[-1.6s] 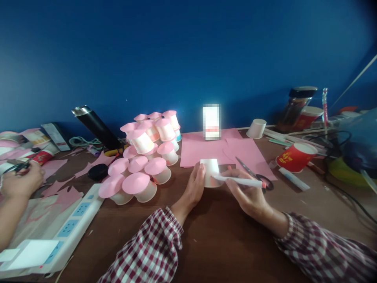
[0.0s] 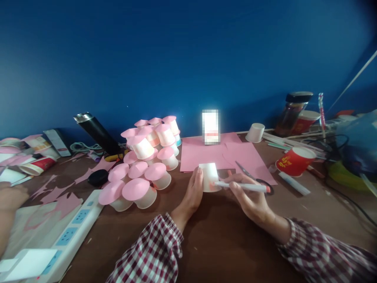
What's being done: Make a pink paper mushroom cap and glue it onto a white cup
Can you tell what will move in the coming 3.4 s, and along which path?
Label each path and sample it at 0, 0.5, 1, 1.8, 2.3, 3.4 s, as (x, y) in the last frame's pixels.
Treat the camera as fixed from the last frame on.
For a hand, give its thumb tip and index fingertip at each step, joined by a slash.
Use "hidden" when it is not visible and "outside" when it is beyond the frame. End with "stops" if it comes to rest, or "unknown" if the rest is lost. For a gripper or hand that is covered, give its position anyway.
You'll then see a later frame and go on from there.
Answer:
left hand: (199, 171)/(200, 165) (200, 170)/(205, 166) (202, 169)/(210, 168) (200, 169)/(206, 165) (203, 169)/(212, 168) (199, 168)/(210, 167)

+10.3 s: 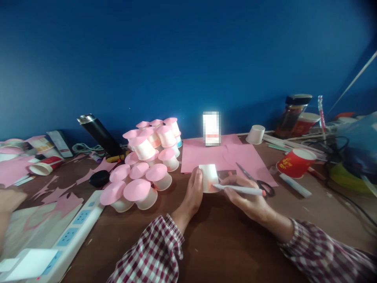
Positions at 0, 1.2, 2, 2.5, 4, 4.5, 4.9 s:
left hand: (198, 169)/(204, 165) (197, 169)/(202, 165) (198, 174)/(196, 169) unknown

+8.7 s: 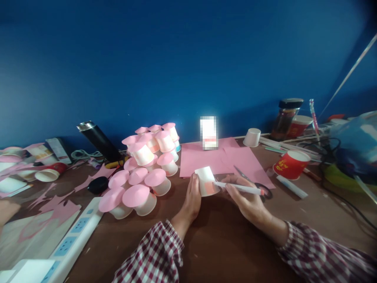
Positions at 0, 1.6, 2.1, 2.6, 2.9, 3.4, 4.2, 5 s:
left hand: (195, 176)/(198, 170) (194, 175)/(202, 173) (194, 176)/(202, 176) (197, 173)/(205, 174) (199, 172)/(209, 175) (201, 173)/(209, 173) (200, 174)/(207, 172) (196, 174)/(200, 171)
right hand: (226, 184)/(224, 184) (226, 190)/(221, 185) (225, 190)/(219, 186) (225, 190)/(221, 187) (225, 191)/(221, 190) (225, 191)/(221, 190) (225, 191)/(221, 194) (228, 187)/(224, 188)

